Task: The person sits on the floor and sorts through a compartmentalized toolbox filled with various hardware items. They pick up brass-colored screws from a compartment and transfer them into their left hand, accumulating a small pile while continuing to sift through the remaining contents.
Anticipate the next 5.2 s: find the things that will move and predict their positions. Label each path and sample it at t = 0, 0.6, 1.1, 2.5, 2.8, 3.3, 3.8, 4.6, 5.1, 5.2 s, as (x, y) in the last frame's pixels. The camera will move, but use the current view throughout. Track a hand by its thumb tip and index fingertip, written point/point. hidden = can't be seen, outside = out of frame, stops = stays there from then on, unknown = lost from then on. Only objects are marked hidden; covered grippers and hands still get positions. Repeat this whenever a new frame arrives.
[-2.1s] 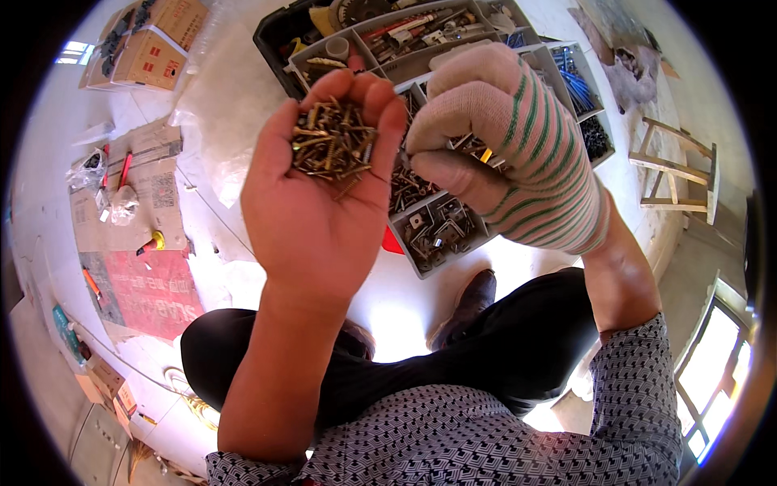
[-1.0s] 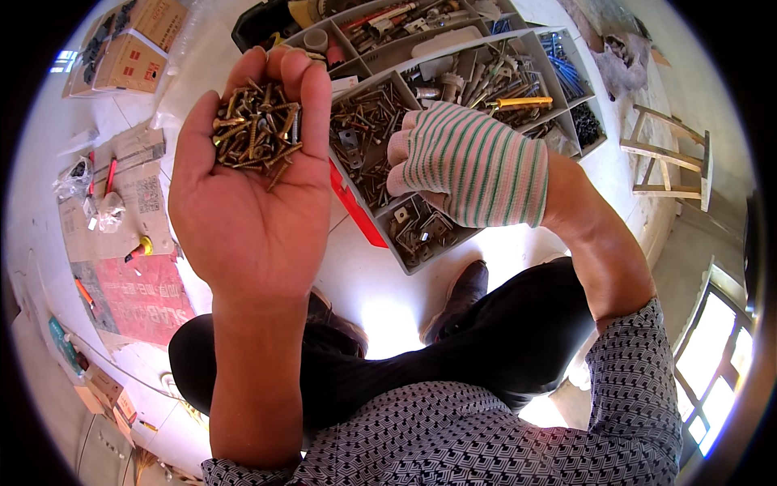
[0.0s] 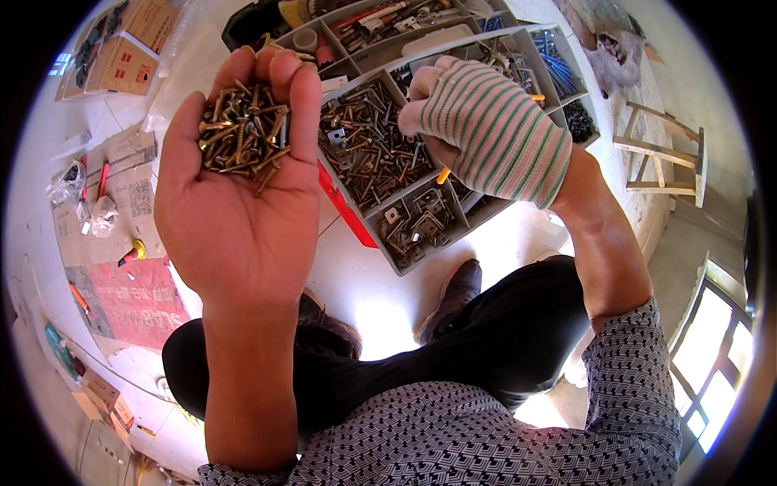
pile of brass screws: (244, 131) (253, 125) (254, 124) (247, 134) (252, 134) (258, 123) (253, 129) (252, 131) (255, 133) (260, 130)
left hand: (190, 109)/(241, 60) (195, 105)/(248, 55) (199, 101)/(257, 47) (191, 122)/(259, 53) (194, 111)/(272, 46) (191, 108)/(264, 44) (194, 117)/(266, 49) (193, 102)/(272, 42) (203, 111)/(279, 55) (208, 106)/(278, 55)
right hand: (428, 133)/(410, 124) (423, 140)/(409, 127) (425, 148)/(413, 135) (399, 150)/(398, 138) (387, 145)/(392, 138) (406, 153)/(394, 137) (398, 141)/(392, 134) (413, 145)/(396, 143) (396, 160)/(388, 138) (397, 158)/(391, 136)

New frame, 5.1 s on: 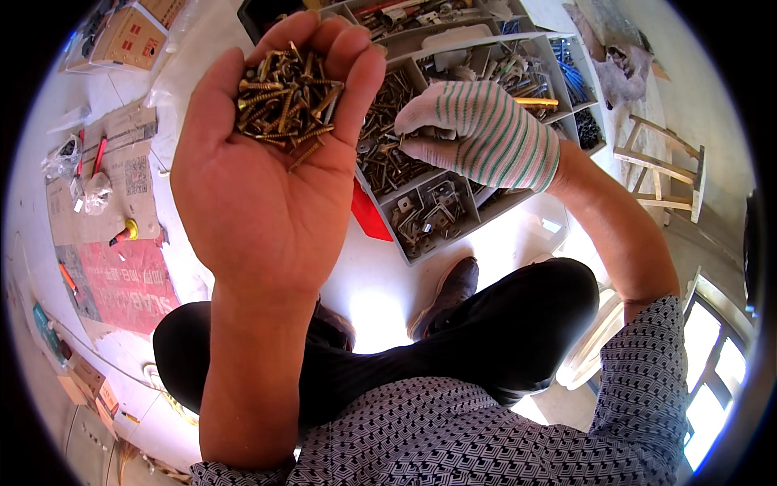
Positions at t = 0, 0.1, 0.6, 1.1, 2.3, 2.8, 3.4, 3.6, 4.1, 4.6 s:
pile of brass screws: (287, 101) (289, 99) (304, 103) (315, 110) (367, 149) (341, 119) (312, 107) (314, 110) (311, 112) (318, 111)
single brass screw: hidden (407, 131) (424, 112) (423, 114) hidden hidden hidden hidden hidden hidden
left hand: (230, 72)/(324, 22) (233, 69)/(319, 24) (251, 71)/(325, 36) (262, 70)/(335, 45) (338, 86)/(387, 75) (301, 74)/(360, 57) (262, 68)/(331, 43) (262, 70)/(334, 45) (261, 71)/(332, 47) (268, 70)/(340, 47)
right hand: (411, 149)/(404, 127) (414, 147)/(408, 125) (432, 129)/(422, 113) (439, 118)/(423, 105) (406, 143)/(387, 111) (469, 86)/(456, 63) (448, 144)/(441, 134) (438, 135)/(437, 126) (422, 141)/(424, 124) (413, 131)/(412, 130)

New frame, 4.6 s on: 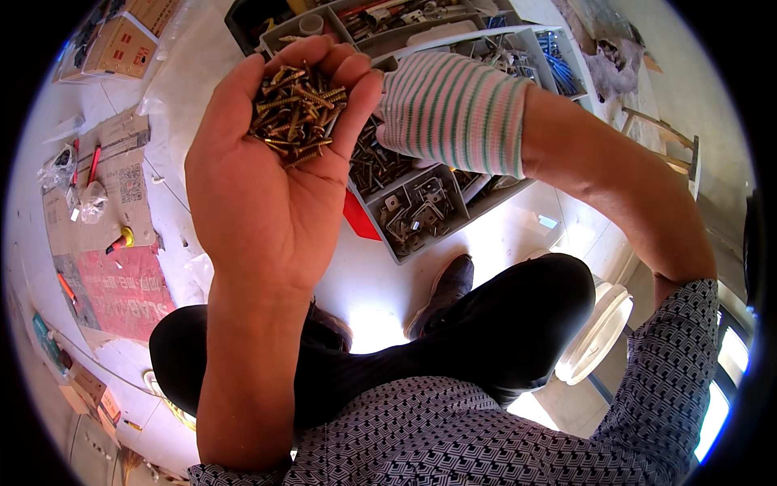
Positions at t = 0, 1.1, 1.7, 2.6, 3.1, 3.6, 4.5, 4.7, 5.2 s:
pile of brass screws: (296, 113) hidden (291, 109) (290, 111) (290, 112) (280, 111) (292, 112) (289, 112) (284, 114)
right hand: (396, 130)/(396, 129) (365, 169)/(375, 142) (359, 167)/(372, 144) (361, 151)/(377, 141) (376, 143)/(373, 134) (397, 128)/(365, 128) (369, 181)/(383, 153) (372, 180)/(381, 151) (377, 179)/(378, 148)

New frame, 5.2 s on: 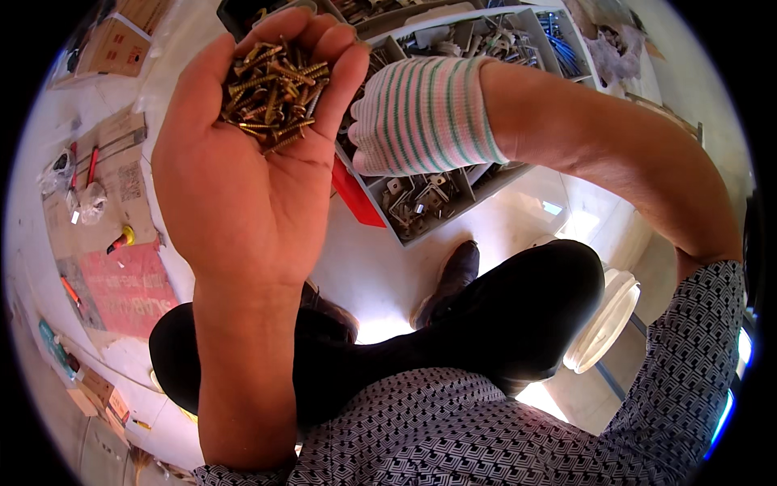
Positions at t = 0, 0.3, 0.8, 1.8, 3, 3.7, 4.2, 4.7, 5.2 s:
pile of brass screws: (274, 94) (274, 96) (280, 98) (316, 121) (297, 96) (313, 103) (328, 114) (319, 92) (224, 83)
left hand: (211, 62)/(309, 16) (209, 62)/(295, 20) (211, 60)/(300, 18) (271, 83)/(318, 65) (250, 60)/(306, 39) (262, 63)/(315, 36) (283, 59)/(333, 33) (273, 49)/(327, 36) (179, 53)/(234, 9)
right hand: (377, 163)/(378, 132) (380, 161)/(379, 130) (386, 156)/(380, 126) (384, 121)/(373, 92) (420, 45)/(408, 24) (365, 49)/(343, 12) (331, 81)/(321, 58) outside (409, 91)/(410, 85)

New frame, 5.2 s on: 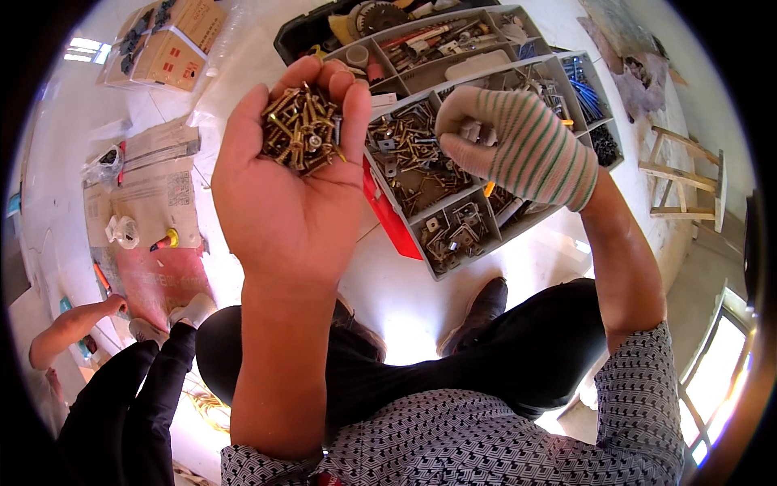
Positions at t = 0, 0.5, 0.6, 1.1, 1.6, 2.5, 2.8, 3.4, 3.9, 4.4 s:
pile of brass screws: (300, 130) (308, 131) (309, 132) (313, 134) (318, 132) (317, 135) (317, 136) (362, 153) (386, 172) (392, 163)
single brass screw: hidden hidden hidden hidden hidden hidden (399, 144) (407, 111) hidden hidden
left hand: (259, 96)/(307, 65) (262, 98)/(313, 68) (264, 99)/(316, 69) (267, 100)/(321, 70) (270, 99)/(326, 70) unknown
right hand: (449, 144)/(450, 138) (430, 157)/(429, 139) (425, 159)/(415, 132) (418, 165)/(400, 132) (415, 163)/(401, 136) (410, 163)/(406, 142) (415, 156)/(414, 135) (424, 124)/(423, 125) (402, 160)/(406, 151) (413, 133)/(411, 127)

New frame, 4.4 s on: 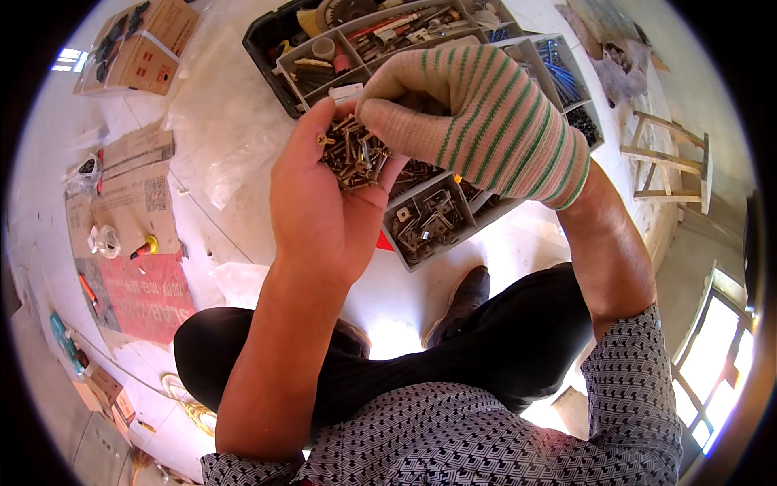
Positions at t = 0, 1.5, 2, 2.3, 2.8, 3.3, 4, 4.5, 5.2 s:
pile of brass screws: (354, 152) (289, 128) (265, 125) (267, 125) (278, 125) (284, 128) (358, 153) (354, 165) (357, 151)
single brass screw: hidden hidden hidden hidden hidden (378, 123) (359, 99) hidden hidden
left hand: (318, 111)/(348, 97) (251, 97)/(294, 76) (225, 94)/(262, 67) (226, 92)/(266, 65) (231, 96)/(278, 63) (238, 97)/(289, 72) (317, 109)/(351, 104) (333, 108)/(371, 89) (322, 103)/(354, 89)
right hand: (369, 118)/(371, 113) (407, 60)/(408, 69) (399, 149)/(389, 121) (382, 156)/(377, 129) (390, 146)/(384, 136) (389, 132)/(389, 123) (371, 110)/(375, 98) (364, 144)/(349, 123) (385, 103)/(373, 96)

